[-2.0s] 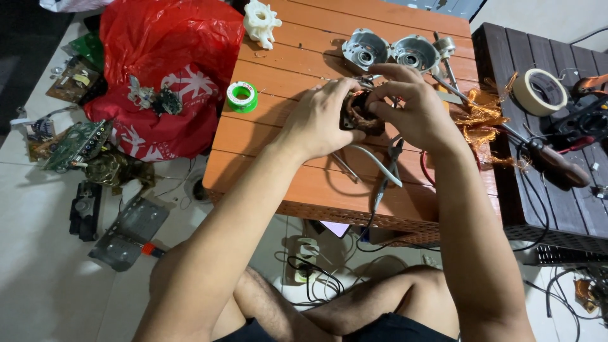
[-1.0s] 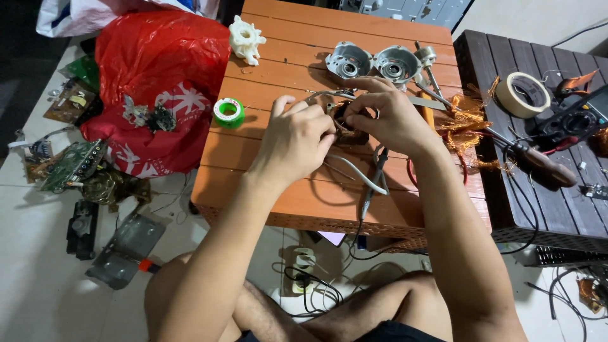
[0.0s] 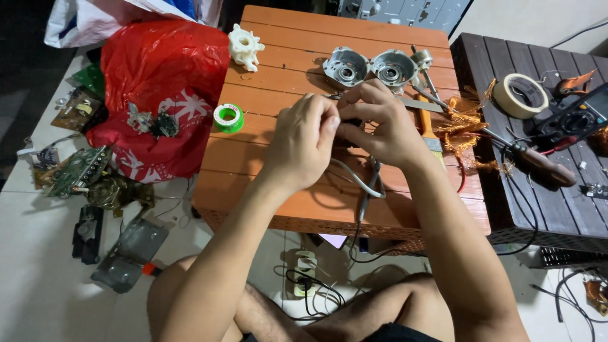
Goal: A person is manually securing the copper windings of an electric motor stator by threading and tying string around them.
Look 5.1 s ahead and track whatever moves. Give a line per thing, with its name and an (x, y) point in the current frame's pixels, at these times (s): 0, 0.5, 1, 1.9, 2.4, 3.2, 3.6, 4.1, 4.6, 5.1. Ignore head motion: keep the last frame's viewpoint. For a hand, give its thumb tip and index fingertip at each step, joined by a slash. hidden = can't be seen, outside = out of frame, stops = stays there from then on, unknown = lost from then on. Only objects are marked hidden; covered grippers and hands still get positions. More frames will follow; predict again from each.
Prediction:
left hand: (338, 118)/(335, 119) (338, 137)/(338, 130) (348, 120)/(342, 120) (338, 104)/(337, 103) (344, 107)/(341, 107) (351, 101)/(348, 98) (348, 121)/(339, 124) (341, 111)/(333, 119) (337, 108)/(334, 114) (337, 105)/(331, 111)
right hand: (334, 129)/(333, 120) (344, 104)/(351, 106) (350, 95)/(352, 96) (357, 136)/(358, 126) (363, 144)/(352, 130) (342, 115)/(346, 117) (353, 100)/(355, 103) (373, 86)/(367, 78) (345, 103)/(353, 101) (346, 119)/(350, 119)

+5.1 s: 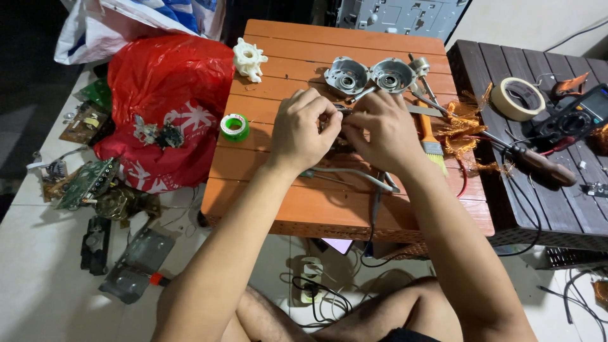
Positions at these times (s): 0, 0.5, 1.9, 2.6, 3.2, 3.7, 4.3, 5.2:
left hand: (338, 114)/(332, 119) (337, 114)/(333, 119) (340, 114)/(336, 118) (335, 119)/(329, 122) (337, 118)/(329, 120) (335, 108)/(328, 115) (330, 105)/(325, 112) (328, 150)/(322, 149)
right hand: (347, 127)/(351, 126) (344, 119)/(344, 115) (344, 119)/(347, 116) (342, 120)/(344, 116) (343, 121)/(336, 112) (344, 123)/(349, 118) (348, 126)/(346, 122) (339, 132)/(339, 127)

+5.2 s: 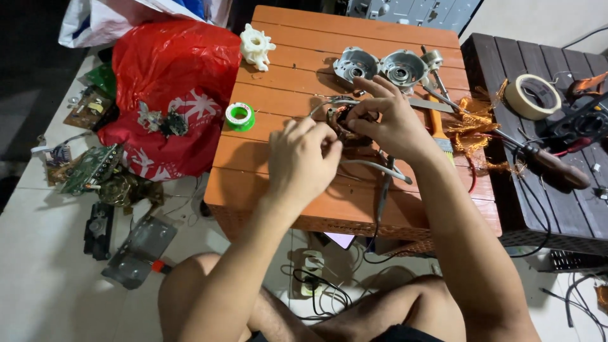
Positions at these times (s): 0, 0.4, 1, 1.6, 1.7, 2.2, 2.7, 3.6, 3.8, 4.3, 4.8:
left hand: (337, 145)/(332, 143) (334, 143)/(332, 137) (330, 138)/(330, 138) (331, 139)/(330, 139) (332, 132)/(332, 134) (337, 128)/(338, 121) (345, 125)/(340, 128) (338, 125)/(338, 126) (338, 122)/(337, 126) (337, 120)/(335, 123) (342, 121)/(336, 120)
right hand: (349, 127)/(349, 122) (345, 130)/(347, 125) (344, 131)/(345, 125) (344, 129)/(346, 121) (344, 126)/(341, 119) (349, 118)/(352, 113) (358, 105)/(362, 106) (349, 119)/(355, 116) (350, 121)/(355, 118) (360, 110)/(356, 102) (348, 121)/(345, 114)

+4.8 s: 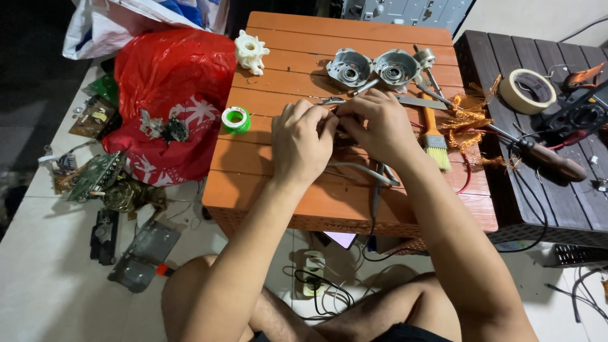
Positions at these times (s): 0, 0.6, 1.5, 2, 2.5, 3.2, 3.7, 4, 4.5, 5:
left hand: (336, 121)/(330, 120) (319, 125)/(320, 118) (332, 128)/(329, 124) (334, 126)/(329, 125) (326, 119)/(326, 115) (320, 122)/(319, 121) (323, 136)/(325, 127) (335, 139)/(330, 134) (329, 135)/(328, 136) (332, 130)/(329, 127)
right hand: (343, 121)/(339, 113) (343, 124)/(338, 115) (343, 124)/(341, 117) (343, 119)/(339, 112) (342, 121)/(343, 115) (343, 126)/(343, 124) (340, 131)/(341, 127) stops

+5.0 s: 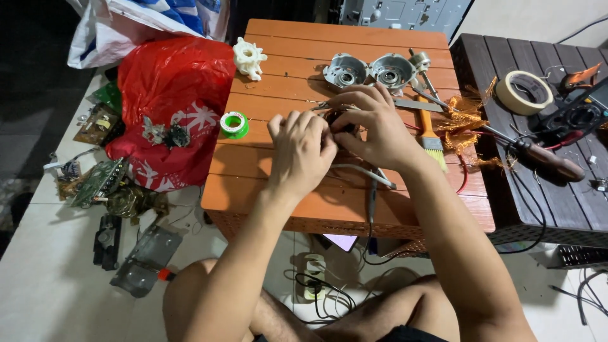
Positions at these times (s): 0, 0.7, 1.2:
left hand: (329, 135)/(326, 132) (334, 119)/(328, 124) (325, 133)/(334, 126)

